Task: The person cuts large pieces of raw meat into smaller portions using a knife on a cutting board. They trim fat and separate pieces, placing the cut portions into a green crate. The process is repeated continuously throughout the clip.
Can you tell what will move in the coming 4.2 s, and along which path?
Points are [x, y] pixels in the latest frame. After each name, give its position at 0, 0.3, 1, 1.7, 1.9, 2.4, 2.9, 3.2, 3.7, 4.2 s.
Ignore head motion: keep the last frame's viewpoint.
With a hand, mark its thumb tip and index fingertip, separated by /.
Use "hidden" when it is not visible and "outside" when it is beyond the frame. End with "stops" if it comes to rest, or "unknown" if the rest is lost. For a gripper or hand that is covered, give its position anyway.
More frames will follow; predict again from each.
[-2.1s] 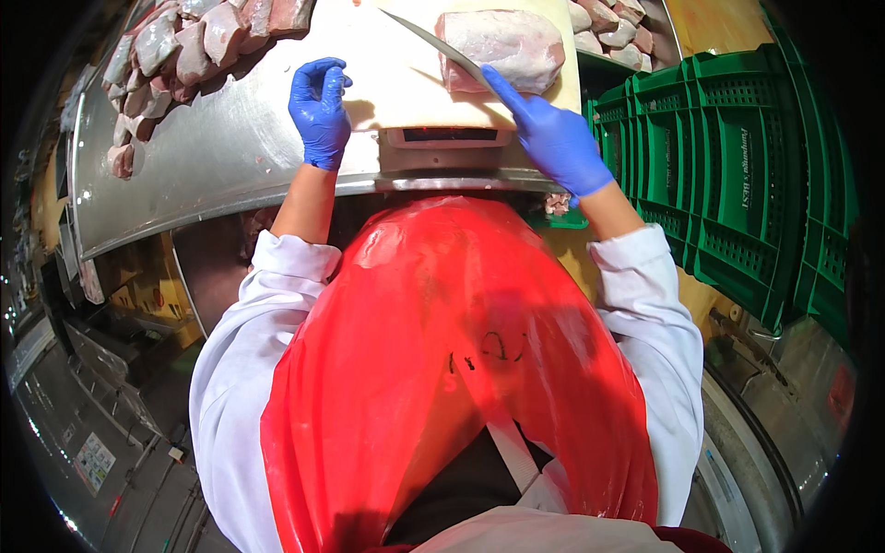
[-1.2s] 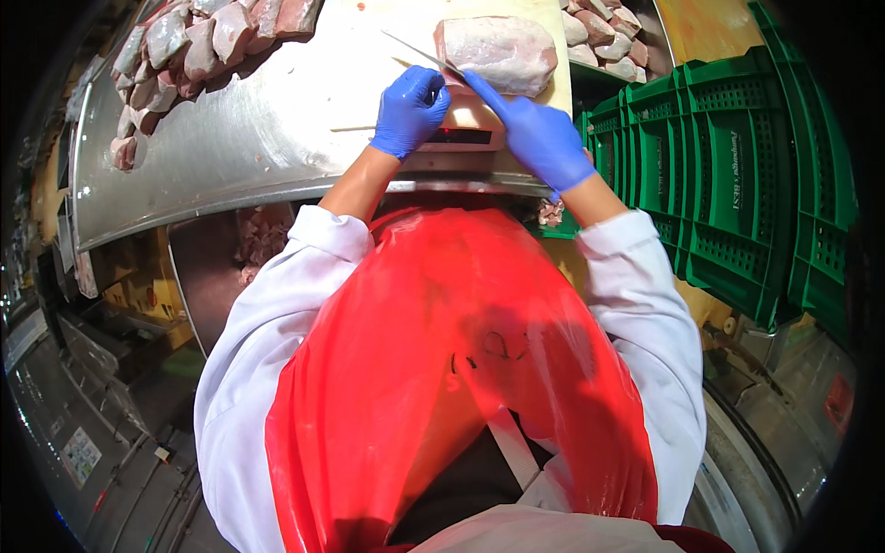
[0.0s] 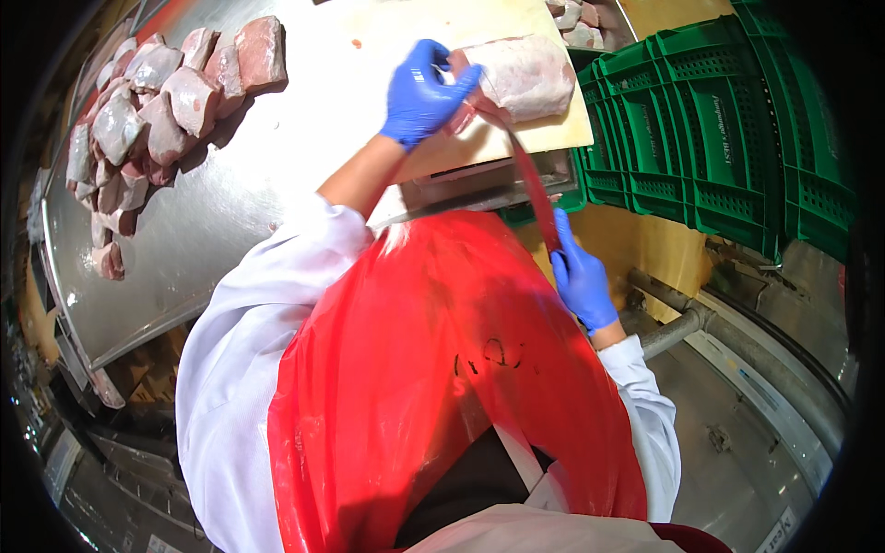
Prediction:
large knife with black handle: [534, 187] [567, 143] [524, 191] [502, 66] [499, 112] [552, 173] [528, 122] [492, 120] [613, 149] [628, 135]
small pink meat trimming: [460, 119] [460, 119] [460, 119] [460, 119] [460, 119] [460, 119] [460, 123] [449, 120] [241, 272] hidden
thin pink meat slice: hidden [472, 84] [484, 91] [468, 83] [471, 84] [412, 71] hidden hidden hidden hidden
left hand: [479, 73]/[447, 63] [454, 82]/[442, 79] [456, 56]/[437, 44] [468, 60]/[463, 53] [470, 60]/[464, 53] [411, 43]/[394, 42] [456, 133]/[448, 120] [440, 122]/[433, 112] [223, 262]/[214, 252] [236, 201]/[214, 203]
right hand: [557, 254]/[563, 210] [555, 182]/[590, 138] [526, 245]/[551, 183] [509, 72]/[514, 31] [516, 129]/[493, 79] [599, 240]/[566, 184] [542, 177]/[550, 127] [528, 167]/[507, 116] [617, 183]/[628, 136] [629, 159]/[635, 142]

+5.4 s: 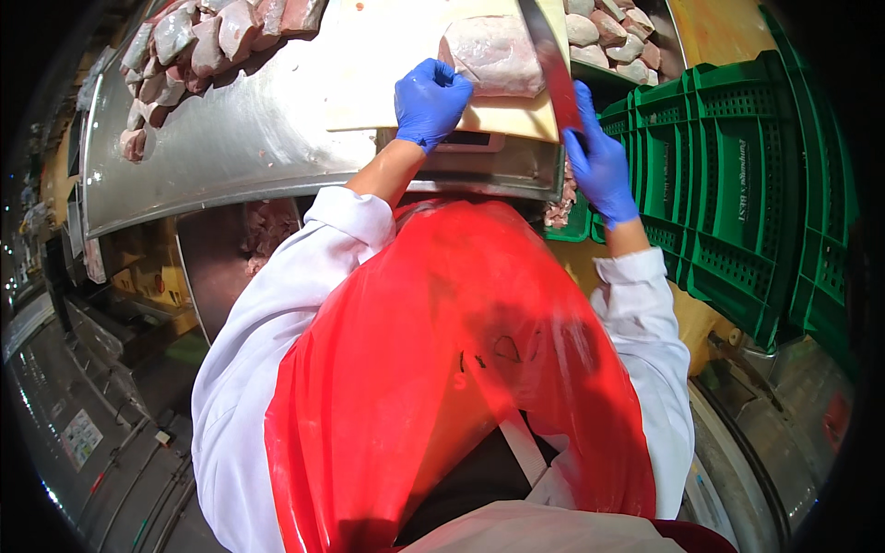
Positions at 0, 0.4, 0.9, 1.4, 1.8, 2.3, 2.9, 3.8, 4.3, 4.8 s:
large knife with black handle: [559, 86] [494, 87] [553, 106] [528, 134] [492, 56] [490, 155] [482, 20] [463, 35] [528, 141] [472, 50]
small pink meat trimming: hidden hidden [460, 83] [459, 91] [445, 98] [445, 98] [445, 98] [445, 98] [445, 98] [458, 100]
thin pink meat slice: hidden hidden hidden hidden hidden hidden [452, 70] [467, 70] [444, 71] [439, 83]
left hand: [462, 79]/[449, 82] [416, 78]/[407, 80] [447, 99]/[449, 88] [437, 104]/[444, 91] [415, 100]/[416, 80] [402, 35]/[393, 25] [436, 61]/[434, 62] [460, 52]/[459, 53] [423, 54]/[422, 52] [443, 88]/[437, 74]
right hand: [566, 132]/[579, 85] [538, 132]/[505, 89] [571, 153]/[570, 104] [581, 189]/[543, 136] [504, 109]/[503, 54] [508, 216]/[503, 159] [475, 45]/[500, 3] [472, 72]/[478, 26] [580, 210]/[536, 144] [487, 108]/[489, 51]

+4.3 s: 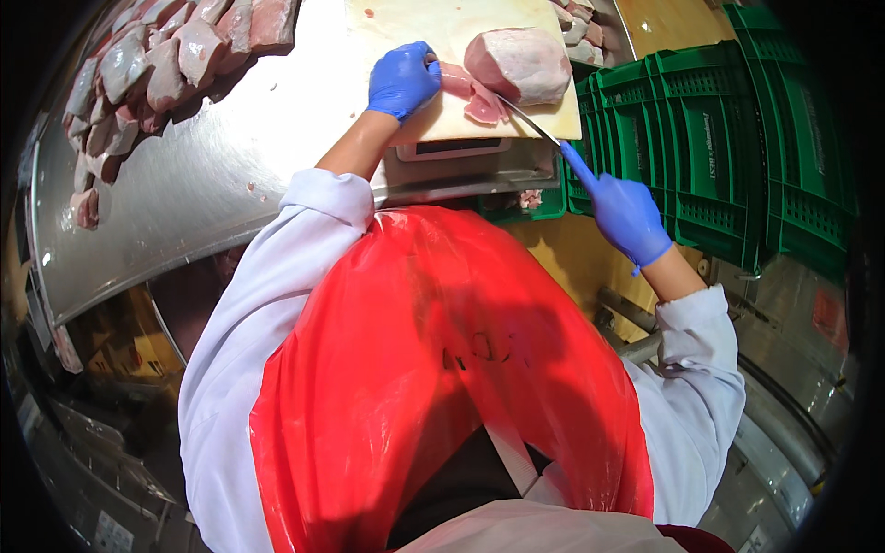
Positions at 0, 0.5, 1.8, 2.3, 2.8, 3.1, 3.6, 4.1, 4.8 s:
large knife with black handle: [556, 142] [508, 62] [606, 171] [667, 164] [559, 64] [536, 48] [509, 163] [497, 30] [542, 185]
thin pink meat slice: [455, 79] [456, 91] [318, 49] [623, 124] hidden hidden hidden hidden hidden
thin pink meat slice: hidden hidden hidden hidden hidden hidden hidden [474, 52] [449, 57]
left hand: [434, 62]/[429, 60] [462, 96]/[452, 82] [337, 52]/[331, 48] [645, 91]/[627, 89] [475, 34]/[483, 18] outside [446, 7]/[443, 8] [471, 59]/[460, 59] [433, 50]/[434, 41]
right hand: [605, 196]/[567, 146] [520, 116]/[524, 63] [606, 211]/[624, 176] [651, 182]/[682, 163] [548, 72]/[559, 50] [535, 62]/[566, 21] [522, 220]/[533, 165] [478, 46]/[530, 22] [570, 254]/[558, 199]

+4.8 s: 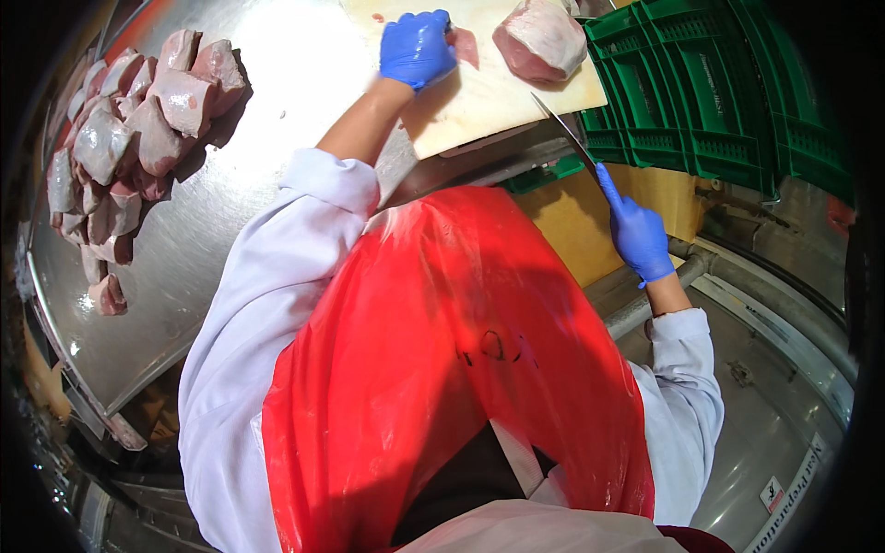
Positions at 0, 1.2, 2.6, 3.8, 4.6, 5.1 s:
large knife with black handle: [584, 155] [646, 142] [591, 132] [578, 117] [621, 161] [551, 64]
large fat-covered pork chunk: [539, 40] [564, 54] [537, 39] [537, 39] [545, 47] [541, 39]
thin pink meat slice: [465, 47] [632, 76] hidden hidden hidden hidden
left hand: [448, 42]/[444, 33] [592, 8]/outside [497, 41]/[473, 41] [456, 51]/[447, 51] [573, 40]/outside outside
right hand: [620, 213]/[603, 167] [634, 163]/[655, 138] [604, 180]/[608, 134] [619, 165]/[591, 120] [618, 189]/[634, 157] [565, 98]/[569, 61]

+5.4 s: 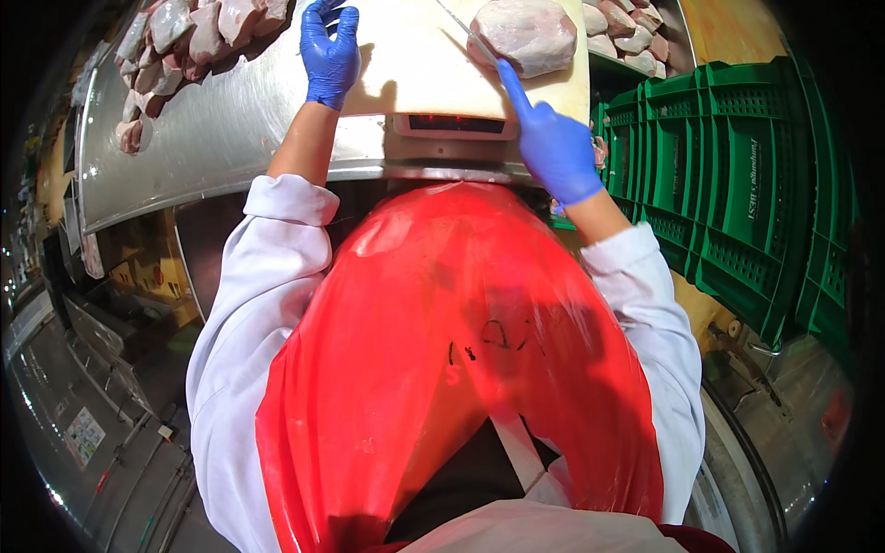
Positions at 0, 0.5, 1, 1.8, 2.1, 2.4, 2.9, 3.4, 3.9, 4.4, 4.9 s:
large knife with black handle: [492, 55] [592, 141] [513, 30] [603, 168] [590, 181] [607, 217] [615, 189] [607, 173] [584, 91] [559, 14] [467, 61]
large fat-covered pork chunk: [523, 36] [523, 36] [523, 36] [523, 36] [523, 36] [542, 40] [518, 36] [502, 36] [477, 18] [486, 42] [486, 42]
left hand: [351, 11]/outside [487, 56]/[462, 55] [476, 54]/[470, 60] outside [613, 28]/[605, 26] [548, 58]/outside [562, 33]/outside [513, 21]/outside outside [410, 32]/[404, 30] [381, 32]/[379, 27]
right hand: [536, 121]/[506, 65] [603, 197]/[604, 142] [530, 78]/[522, 21] [609, 223]/[620, 177] [587, 224]/[615, 186] [590, 247]/[624, 220] [600, 221]/[635, 191] [591, 202]/[626, 171] [558, 102]/[586, 78] [544, 27]/[559, 4] [487, 122]/[482, 67]

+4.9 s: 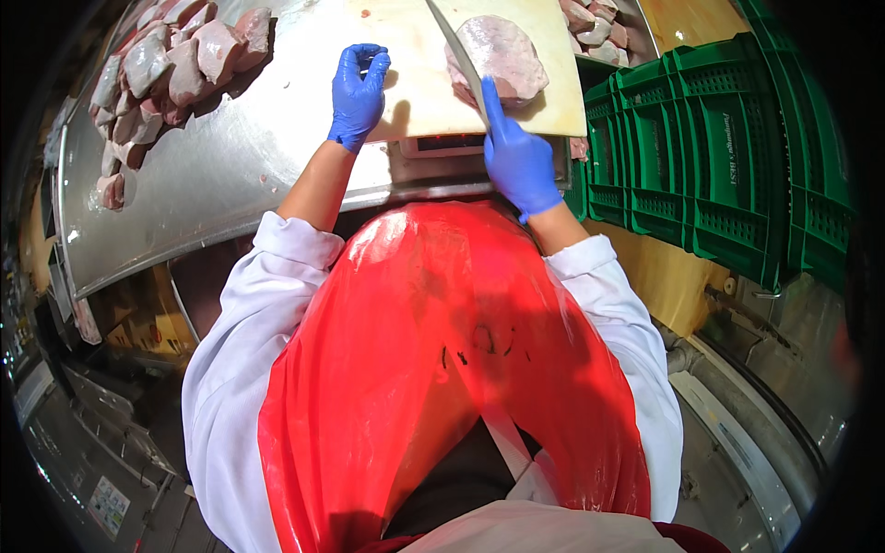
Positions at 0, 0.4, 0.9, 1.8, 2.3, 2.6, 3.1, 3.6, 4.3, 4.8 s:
large knife with black handle: [473, 80] [578, 159] [607, 90] [527, 114] [460, 67] [434, 44] [514, 150] [582, 200] [629, 218] [587, 133]
large fat-covered pork chunk: [498, 61] [498, 61] [481, 37] [476, 37] [476, 37] [476, 37] [476, 37] [476, 37] [492, 48] [473, 46]
small pink meat scrap: hidden hidden hidden hidden hidden [429, 50] [391, 35] hidden hidden hidden
left hand: [383, 58]/[378, 53] [481, 78]/[445, 39] [430, 20]/[457, 5] [419, 45]/[405, 48] [424, 49]/[420, 53] [422, 52]/[418, 57] [372, 15]/[373, 13] [433, 66]/[433, 62] [464, 75]/[508, 12] [403, 28]/outside
right hand: [496, 136]/[490, 86] [566, 195]/[598, 155] [586, 104]/[624, 77] [555, 164]/[540, 112] [504, 121]/[476, 71] [474, 95]/[450, 47] [549, 211]/[535, 156] [569, 244]/[601, 206] [614, 246]/[646, 220] [580, 167]/[601, 128]

